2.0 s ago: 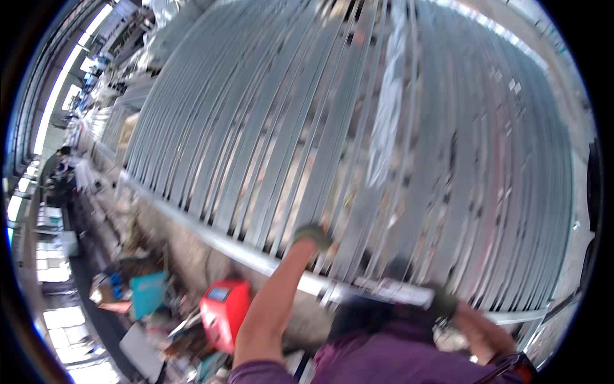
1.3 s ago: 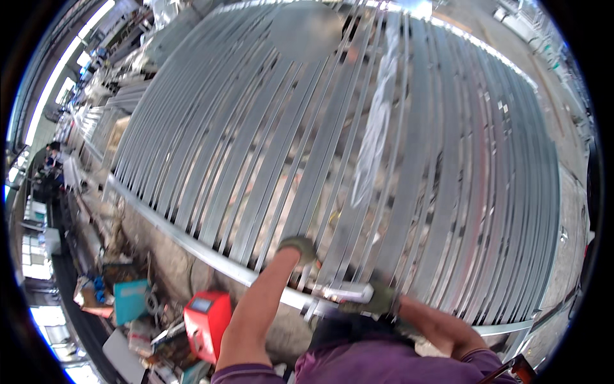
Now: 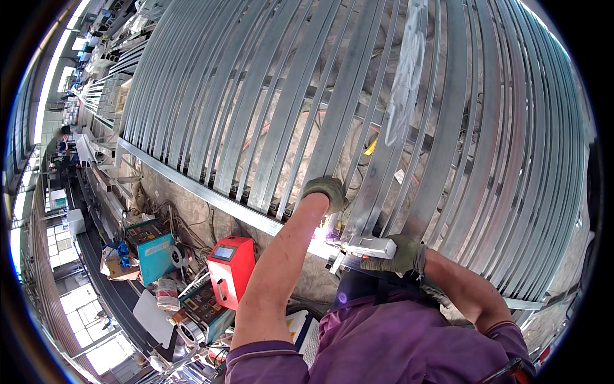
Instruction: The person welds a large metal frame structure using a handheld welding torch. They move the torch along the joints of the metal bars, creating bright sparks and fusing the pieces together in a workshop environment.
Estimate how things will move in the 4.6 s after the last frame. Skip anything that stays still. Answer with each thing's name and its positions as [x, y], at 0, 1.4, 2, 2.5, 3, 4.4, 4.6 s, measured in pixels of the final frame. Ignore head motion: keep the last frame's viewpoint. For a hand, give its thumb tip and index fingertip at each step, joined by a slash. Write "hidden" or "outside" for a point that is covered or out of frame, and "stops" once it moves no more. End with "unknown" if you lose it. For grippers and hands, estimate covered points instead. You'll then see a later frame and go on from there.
silver handheld welding torch: [370, 247] [375, 248] [378, 250] [391, 248] [367, 232] [338, 233] [339, 234]
left hand: [346, 201]/[330, 204] [344, 201]/[330, 204] [345, 202]/[332, 202] [322, 180]/[303, 174] [325, 188]/[303, 178] stops
right hand: [365, 270]/[364, 253] [370, 271]/[371, 258] [373, 273]/[376, 260] [385, 272]/[389, 257] [359, 254]/[360, 240] [331, 251]/[335, 242] [332, 252]/[335, 242]

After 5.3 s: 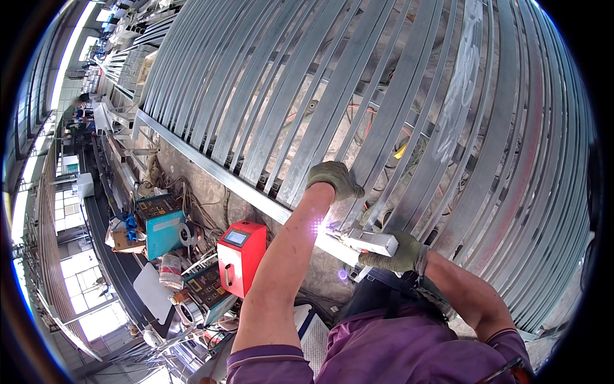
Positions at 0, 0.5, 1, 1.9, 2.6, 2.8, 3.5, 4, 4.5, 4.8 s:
silver handheld welding torch: [371, 242] [373, 242] [376, 242] [380, 242] [382, 243] [382, 243] [385, 245] [388, 246] stops
right hand: [363, 262]/[363, 249] [365, 263]/[364, 247] [367, 262]/[366, 247] [371, 263]/[368, 246] [374, 264]/[371, 248] [377, 261]/[371, 247] [378, 267]/[374, 249] [380, 269]/[376, 248] [383, 267]/[378, 252] [384, 272]/[381, 255]

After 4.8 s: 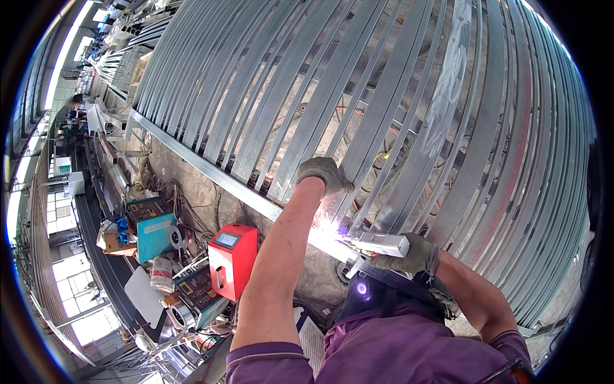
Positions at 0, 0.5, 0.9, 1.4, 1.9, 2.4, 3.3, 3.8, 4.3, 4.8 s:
silver handheld welding torch: [382, 244] [385, 246] [385, 252] [423, 260] [459, 290] [427, 281] [369, 235] [347, 225] stops
left hand: [352, 190]/[327, 175] [353, 190]/[327, 174] [355, 188]/[329, 178] [286, 267]/[286, 265] [316, 312]/[313, 312] [287, 261]/[286, 259] [330, 177]/[320, 177] [331, 181]/[320, 180] stops
right hand: [376, 267]/[372, 251] [379, 268]/[376, 252] [378, 273]/[380, 257] [420, 282]/[418, 268] [442, 307]/[445, 294] [413, 300]/[416, 285] [356, 258]/[364, 242] [338, 245]/[339, 227] [337, 246]/[338, 230] [332, 248]/[341, 236]

